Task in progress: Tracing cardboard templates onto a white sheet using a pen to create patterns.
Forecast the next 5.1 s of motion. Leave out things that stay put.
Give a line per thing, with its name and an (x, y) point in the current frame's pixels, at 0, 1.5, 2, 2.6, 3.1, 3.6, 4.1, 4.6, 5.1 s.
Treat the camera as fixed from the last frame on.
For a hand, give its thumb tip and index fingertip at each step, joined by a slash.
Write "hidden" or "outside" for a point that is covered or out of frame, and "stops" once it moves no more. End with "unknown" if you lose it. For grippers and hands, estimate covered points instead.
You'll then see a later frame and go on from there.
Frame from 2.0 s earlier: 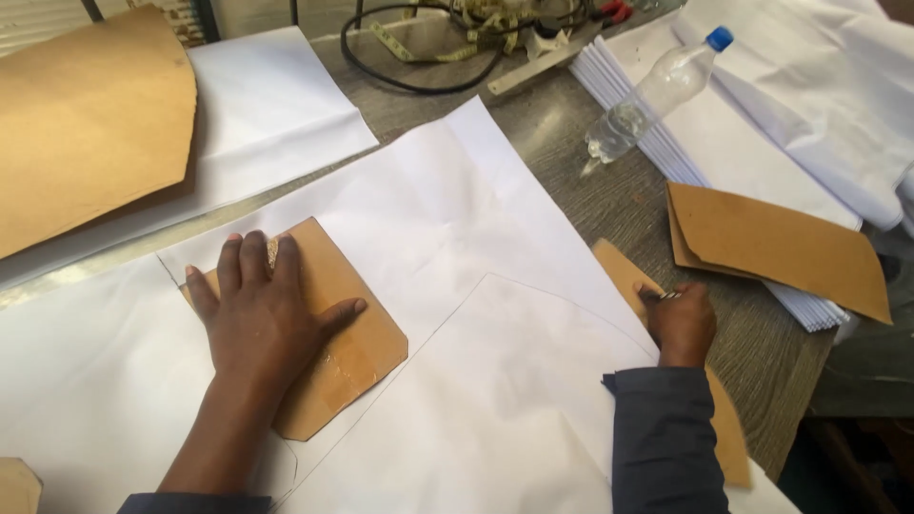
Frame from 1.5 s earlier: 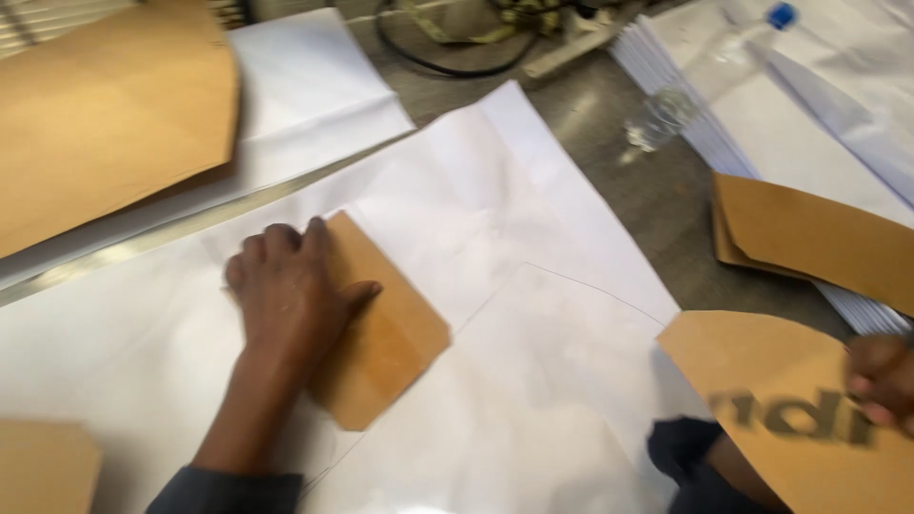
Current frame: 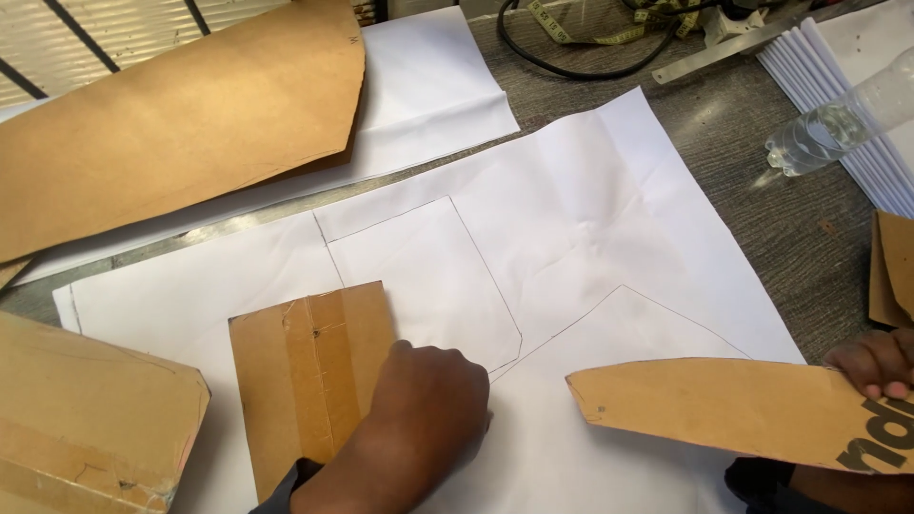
curved foldable cardboard collar template: (800, 414) (750, 265) (709, 296) (631, 350) (625, 354) (509, 348) (531, 207) (541, 213) (558, 211)
black and white striped pen: hidden outside outside (777, 419) (733, 420) (678, 407) (642, 280) (601, 294) (606, 297)
left hand: (499, 423)/(482, 414) (500, 284)/(543, 269) (532, 304)/(551, 291) (579, 348)/(564, 382) (570, 349)/(580, 359) (517, 335)/(550, 339) (512, 317)/(520, 313) (538, 328)/(545, 327) (560, 275)/(546, 271)
right hand: outside (900, 343)/(863, 303) outside/(861, 325) (684, 346)/(679, 336) (666, 367)/(653, 359) (583, 393)/(579, 380) (593, 238)/(589, 234) (579, 255)/(581, 239) (581, 260)/(585, 250)

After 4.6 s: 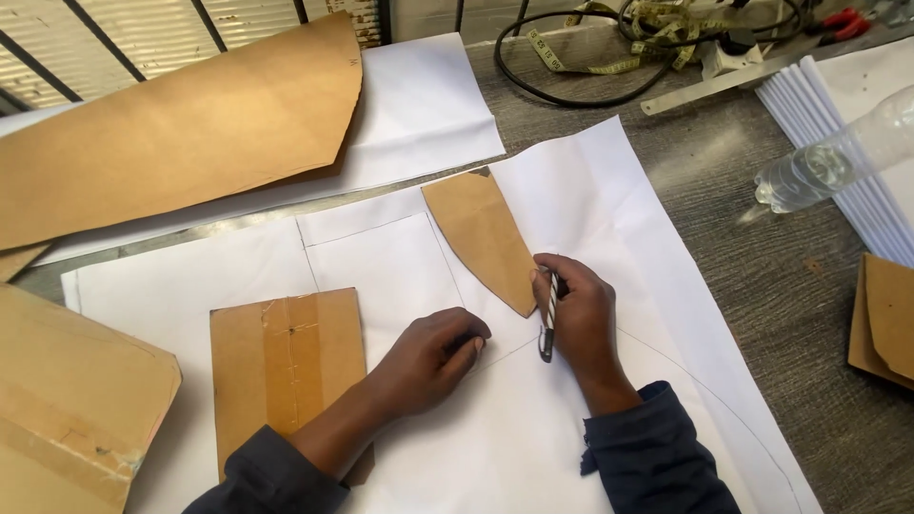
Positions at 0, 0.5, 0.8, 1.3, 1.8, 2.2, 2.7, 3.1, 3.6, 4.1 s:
curved foldable cardboard collar template: (483, 236) (489, 238) (480, 224) (480, 233) (475, 234) (516, 279) (524, 282) (519, 283) (519, 285) (505, 287)
black and white striped pen: (550, 314) (554, 318) (553, 304) (556, 305) (651, 256) (696, 356) (689, 356) (696, 352) (689, 361) (569, 386)
large white sheet with traced outlines: (443, 385) (443, 385) (443, 385) (443, 385) (426, 398) (439, 438) (447, 433) (429, 428) (421, 435) (412, 435)
left hand: (478, 341)/(487, 341) (509, 294)/(498, 289) (497, 272)/(482, 232) (493, 271)/(478, 231) (486, 273)/(476, 233) (519, 326)/(515, 279) (552, 347)/(526, 283) (538, 345)/(521, 280) (532, 344)/(520, 287) (536, 347)/(514, 289)
right hand: (532, 276)/(535, 261) (534, 281)/(538, 272) (526, 264)/(531, 262) (524, 266)/(527, 258) (630, 231)/(659, 234) (679, 316)/(712, 323) (682, 319)/(708, 324) (674, 317)/(706, 312) (681, 321)/(720, 299) (547, 333)/(539, 320)

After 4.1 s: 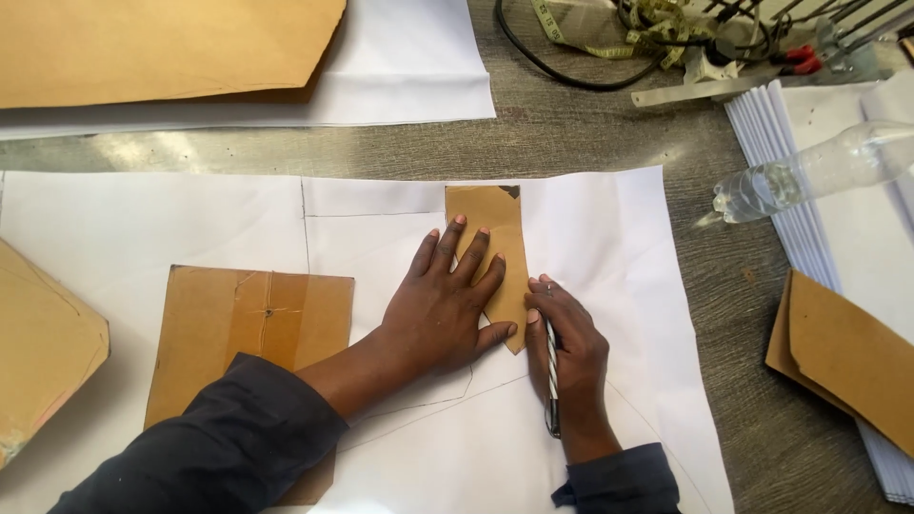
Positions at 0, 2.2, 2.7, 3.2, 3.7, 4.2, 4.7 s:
curved foldable cardboard collar template: (493, 257) hidden (514, 254) (509, 232) (499, 237) (479, 248) (474, 235)
black and white striped pen: (551, 364) hidden (541, 339) (539, 328) (542, 329) (539, 331) (529, 324)
large white sheet with traced outlines: (378, 407) outside (384, 464) (398, 384) stops
left hand: (519, 322)/(498, 260) outside unknown

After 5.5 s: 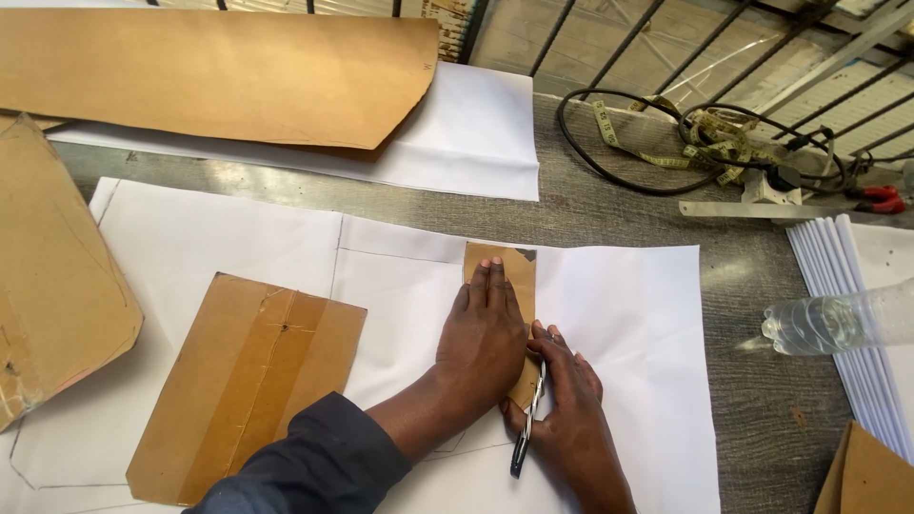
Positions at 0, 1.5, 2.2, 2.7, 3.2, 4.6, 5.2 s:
curved foldable cardboard collar template: (511, 314) (510, 313) (512, 316) (513, 318) (515, 327) (479, 288) (475, 284)
black and white striped pen: (530, 411) (534, 410) (533, 414) (529, 418) (638, 356) (518, 252) (520, 251)
left hand: (514, 325)/(504, 276) (480, 282)/(484, 258) (478, 277)/(483, 267) (514, 313)/(524, 270) (520, 323)/(513, 289) (529, 364)/(517, 322) (530, 368)/(520, 320)
right hand: (509, 405)/(527, 340) (505, 399)/(527, 348) (510, 412)/(529, 343) (512, 408)/(526, 338) (604, 301)/(564, 300) (475, 257)/(472, 259) (472, 253)/(469, 258)

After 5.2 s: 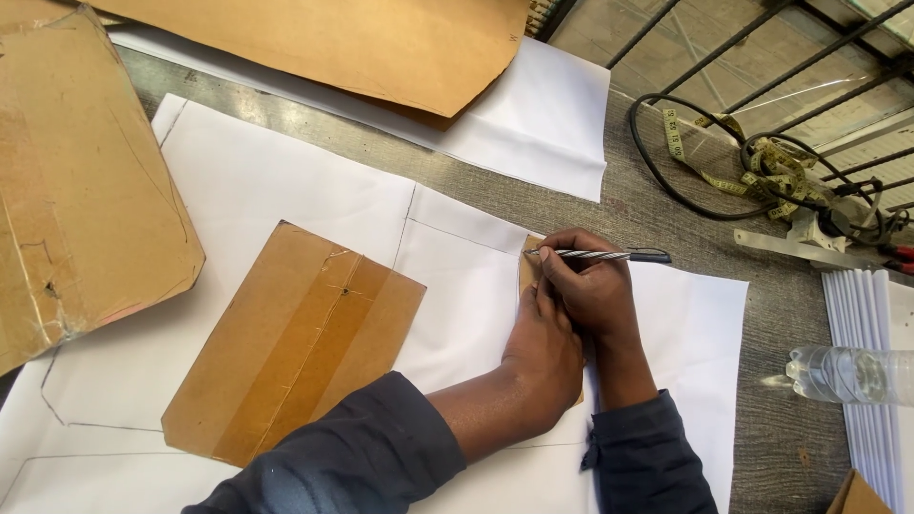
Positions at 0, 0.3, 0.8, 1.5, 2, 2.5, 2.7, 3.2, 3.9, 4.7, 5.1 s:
curved foldable cardboard collar template: (533, 278) (534, 274) (532, 270) (531, 270) (531, 268) (553, 322) (557, 327) (554, 335) (549, 330) (553, 324) (554, 323)
black and white striped pen: (600, 256) (604, 254) (610, 259) (599, 260) (603, 258) (629, 257) (683, 281) (601, 278) (599, 288) (596, 329) (606, 347)
left hand: (581, 373)/(571, 323) (581, 362)/(564, 326) (579, 365)/(562, 320) (578, 383)/(562, 326) (580, 378)/(563, 324) (572, 326)/(564, 305) (558, 269)/(561, 263) (569, 204)/(557, 257) (549, 220)/(554, 248) (540, 263)/(550, 272) (542, 294)/(565, 272)
right hand: (547, 249)/(542, 252) (549, 241)/(546, 237) (551, 241)/(549, 238) (539, 247)/(536, 243) (543, 242)/(541, 238) (577, 236)/(575, 236) (607, 264)/(605, 264) (539, 265)/(540, 258) (536, 276)/(538, 275) (538, 314)/(538, 313) (542, 342)/(544, 345)

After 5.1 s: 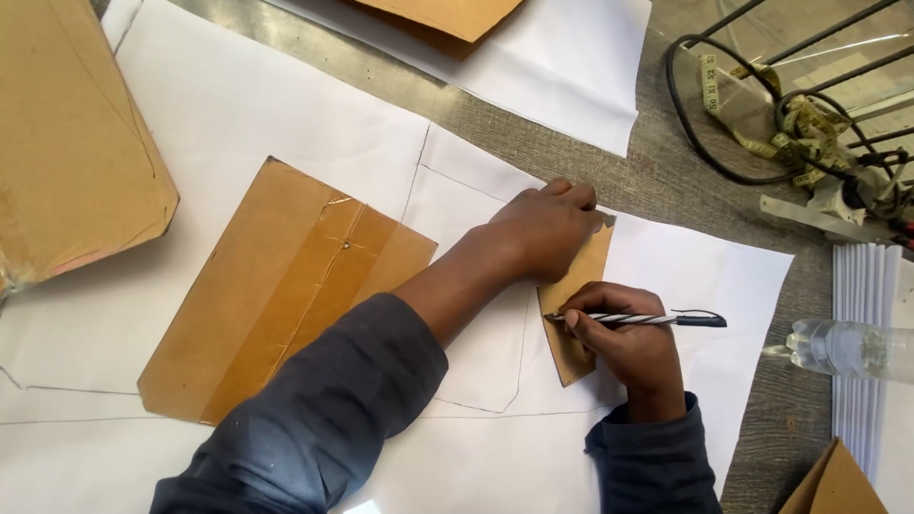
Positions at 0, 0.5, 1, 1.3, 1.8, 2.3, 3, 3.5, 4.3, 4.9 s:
black and white striped pen: (636, 318) (632, 348) (649, 377) (652, 379) (649, 379) (653, 409) (656, 386) (671, 375) (667, 272) (689, 205)
left hand: (564, 256)/(590, 234) (581, 282)/(583, 262) (573, 329)/(587, 249) (577, 327)/(581, 248) (586, 319)/(584, 253) (589, 357)/(604, 246) (596, 336)/(608, 248) (596, 330)/(608, 247) (583, 304)/(591, 247) (591, 306)/(592, 240)
right hand: (565, 309)/(566, 312) (564, 332)/(563, 336) (574, 363)/(571, 367) (579, 372)/(581, 377) (572, 375)/(576, 384) (583, 390)/(581, 388) (594, 377)/(589, 383) (613, 365)/(621, 406) (616, 272)/(603, 283) (638, 204)/(628, 216)

